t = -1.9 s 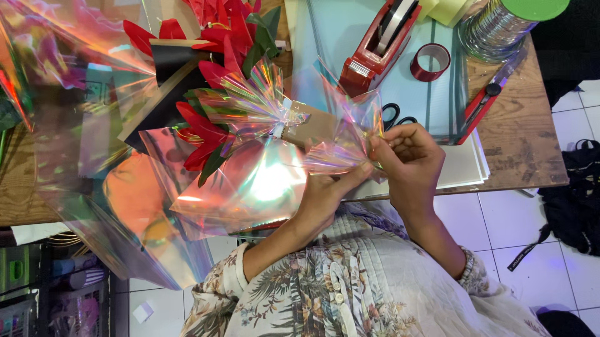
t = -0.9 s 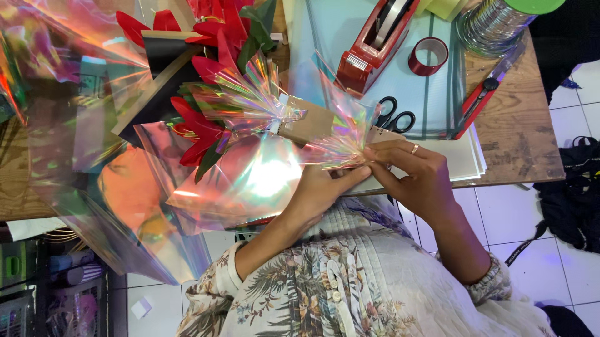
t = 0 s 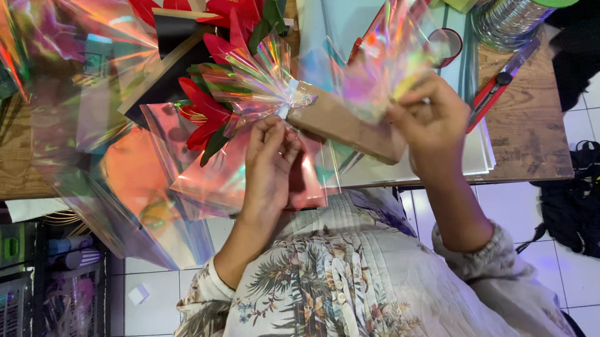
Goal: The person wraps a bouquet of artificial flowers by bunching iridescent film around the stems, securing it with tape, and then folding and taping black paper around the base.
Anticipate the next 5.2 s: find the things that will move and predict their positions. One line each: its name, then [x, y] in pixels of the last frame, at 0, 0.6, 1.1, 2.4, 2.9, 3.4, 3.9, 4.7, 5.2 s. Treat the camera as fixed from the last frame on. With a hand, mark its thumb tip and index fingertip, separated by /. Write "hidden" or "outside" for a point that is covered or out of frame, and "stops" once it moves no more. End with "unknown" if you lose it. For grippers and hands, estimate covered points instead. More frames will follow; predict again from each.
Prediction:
red lily bouquet on cardboard base: [284, 101] [276, 97] [283, 101] [306, 123] [311, 123] [313, 121] [314, 118] [300, 108] [303, 112]
bunched iridescent film piece: [384, 66] [258, 70] [272, 76] [297, 93] [303, 99] [308, 93] [306, 92] [308, 74] [315, 72]
left hand: [280, 126]/[278, 121] [295, 84]/[301, 87] [310, 81]/[319, 101] [330, 107]/[327, 113] [336, 117]/[334, 115] [338, 118]/[330, 121] [330, 118]/[328, 122] [317, 128]/[313, 132] [304, 151]/[312, 151]
right hand: [391, 102]/[408, 104] [296, 77]/[294, 74] [311, 93]/[315, 103] [330, 101]/[332, 80] [337, 77]/[344, 56] [332, 53]/[345, 37] [302, 98]/[312, 60] [253, 135]/[292, 114] [281, 114]/[289, 119]

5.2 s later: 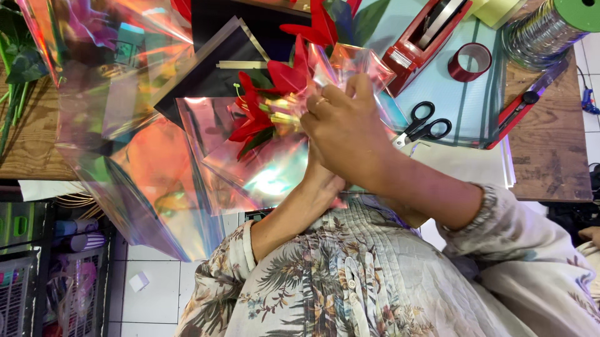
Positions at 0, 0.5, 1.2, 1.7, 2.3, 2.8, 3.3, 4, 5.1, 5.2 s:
red lily bouquet on cardboard base: [323, 117] [330, 118] [342, 132] [331, 114] [356, 114] [361, 114] [361, 119] [360, 119] [353, 133] [355, 136]
bunched iridescent film piece: [342, 80] [345, 91] [335, 106] [324, 84] [347, 86] [355, 92] [349, 100] [346, 100] [335, 113] [337, 117]
red tape dispenser: [424, 39] [424, 39] [424, 39] [424, 39] [424, 39] [446, 54] [431, 61] [431, 61] [414, 29] [412, 33]
left hand: [321, 155]/[329, 156] [320, 184]/[335, 175] [366, 122]/[365, 126] [349, 108]/[349, 106] [371, 110]/[370, 107] [371, 119]/[378, 121] [371, 121]/[374, 123] [372, 120]/[362, 141] [357, 133]/[357, 138] [358, 139]/[356, 155]
right hand: [309, 119]/[316, 125] [342, 134]/[314, 124] [367, 44]/[389, 57] [442, 3]/[434, 18] [412, 42]/[416, 51] [362, 150]/[352, 147] [358, 153]/[357, 161] [355, 149]/[353, 171] [395, 63]/[428, 28] [401, 59]/[431, 5]

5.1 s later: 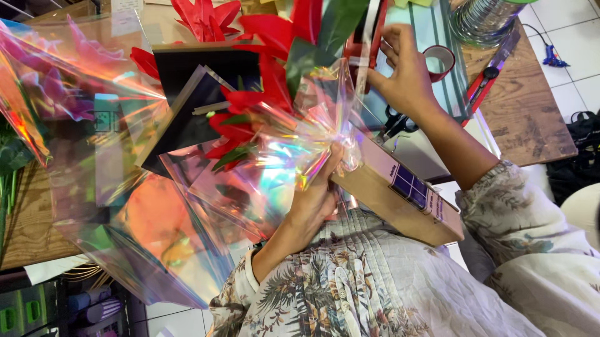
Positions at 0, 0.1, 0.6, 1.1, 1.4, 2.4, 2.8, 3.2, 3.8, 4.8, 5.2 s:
red lily bouquet on cardboard base: [336, 145] [338, 148] [341, 160] [322, 150] [304, 151] [342, 128] [338, 130] [335, 129] [324, 128] [327, 126] [333, 125]
bunched iridescent film piece: [314, 131] [317, 134] [317, 149] [297, 132] [275, 139] [303, 135] [322, 143] [317, 135] [305, 127] [306, 121] [312, 113]
red tape dispenser: [367, 37] [366, 42] [357, 45] stops
left hand: [339, 145]/[340, 149] [342, 151]/[344, 165] [339, 163]/[343, 158] [319, 151]/[327, 149] [298, 153]/[307, 155] [323, 152]/[340, 158] [339, 159]/[344, 157] [337, 154]/[345, 145] [346, 134]/[343, 126] [338, 132]/[331, 126] [343, 132]/[336, 127]
right hand: [358, 72]/[379, 35] [362, 67]/[376, 15] [354, 87]/[356, 66] [352, 80]/[350, 76] [333, 90]/[333, 90] [348, 187]/[341, 198] [358, 167]/[350, 172] [353, 164]/[342, 158] [331, 149]/[331, 142] [337, 82]/[348, 88] [329, 87]/[354, 72]

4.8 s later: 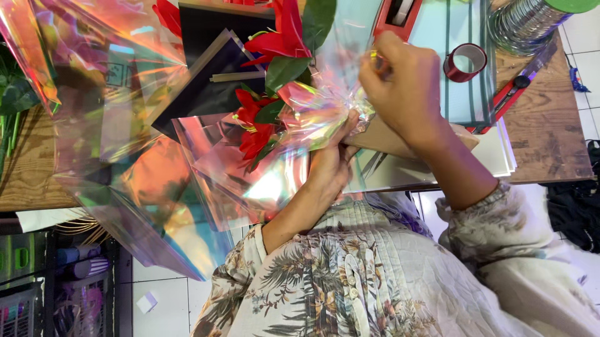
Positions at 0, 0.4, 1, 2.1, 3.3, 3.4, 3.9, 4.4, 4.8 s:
red lily bouquet on cardboard base: [347, 112] [353, 112] [349, 116] [358, 99] [347, 64] [347, 71] stops
bunched iridescent film piece: [328, 103] [334, 97] [328, 100] [336, 78] [329, 32] [324, 40] stops
large iridescent film sheet: [131, 154] [131, 154] [131, 154] [131, 154] [130, 100] [127, 100] [86, 96] [61, 101] [42, 105]
stack of small iridescent film sheets: [248, 173] [248, 173] [248, 173] [248, 173] [248, 173] [248, 173] [246, 143] [306, 65] [400, 60]
left hand: [359, 120]/[351, 113] [364, 120]/[356, 114] [359, 119]/[356, 117] [257, 194]/[246, 164] [141, 119]/[106, 117] [139, 114]/[108, 113] [47, 63]/[17, 63] unknown
right hand: [369, 65]/[380, 73] [363, 67]/[393, 55] [366, 59]/[368, 64] [377, 142]/[391, 97] [344, 93]/[367, 40] [326, 128]/[321, 80] [306, 153]/[293, 141] [327, 99]/[324, 100] [456, 29]/[446, 35]

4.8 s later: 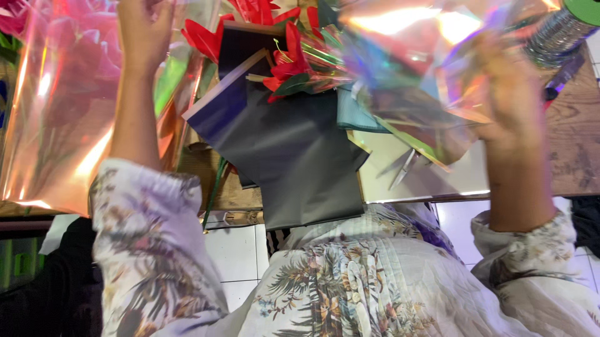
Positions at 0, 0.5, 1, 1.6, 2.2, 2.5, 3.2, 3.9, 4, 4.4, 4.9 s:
large iridescent film sheet: [80, 112] [115, 134] stops
stack of small iridescent film sheets: [422, 70] outside [530, 93] [524, 94] stops
folded black paper with gold border: [227, 108] [227, 108] [227, 108] [227, 108] [212, 115] [214, 117] [239, 120] outside [82, 16] [113, 65] [135, 82]
black paper sheet with gold edge: [305, 159] [305, 159] [305, 159] [299, 147] [294, 153] [289, 148] [311, 130] [410, 94] [417, 106] [439, 112] [515, 92]
left hand: outside [222, 126]/[179, 92] [253, 172]/[216, 159] [246, 158]/[222, 146] [259, 156]/[239, 141] [263, 153]/[245, 142] [275, 147]/[267, 132] [20, 54]/[23, 32] unknown
right hand: [480, 41]/[470, 47] outside [455, 104]/[483, 60] [304, 200]/[294, 177] [360, 135]/[358, 120] [302, 225]/[295, 162] [297, 211]/[293, 154] [447, 138]/[448, 114] [461, 138]/[453, 117] [521, 119]/[518, 98] outside

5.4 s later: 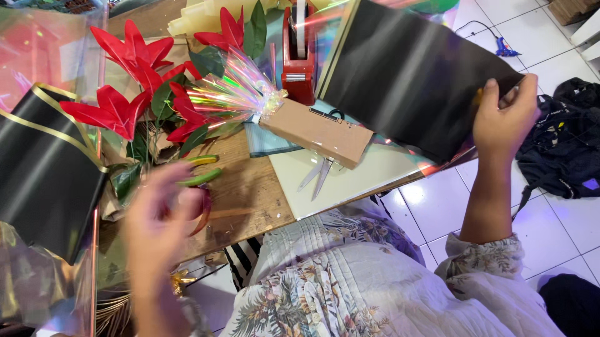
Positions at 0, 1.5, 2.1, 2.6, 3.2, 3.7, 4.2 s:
black paper sheet with gold edge: [412, 80] [316, 122] [339, 124] [304, 153] [313, 158] stops
left hand: [190, 189]/[187, 173] [231, 91]/[224, 89] [273, 134]/[269, 132] [245, 144]/[237, 149] [252, 150]/[249, 149] [255, 150]/[246, 133] [251, 140]/[249, 129]
right hand: [492, 83]/[501, 95] [401, 80]/[366, 36] [342, 59]/[355, 65] [305, 87]/[318, 95] [293, 81]/[305, 96] [287, 96]/[297, 93] [291, 90]/[292, 87]

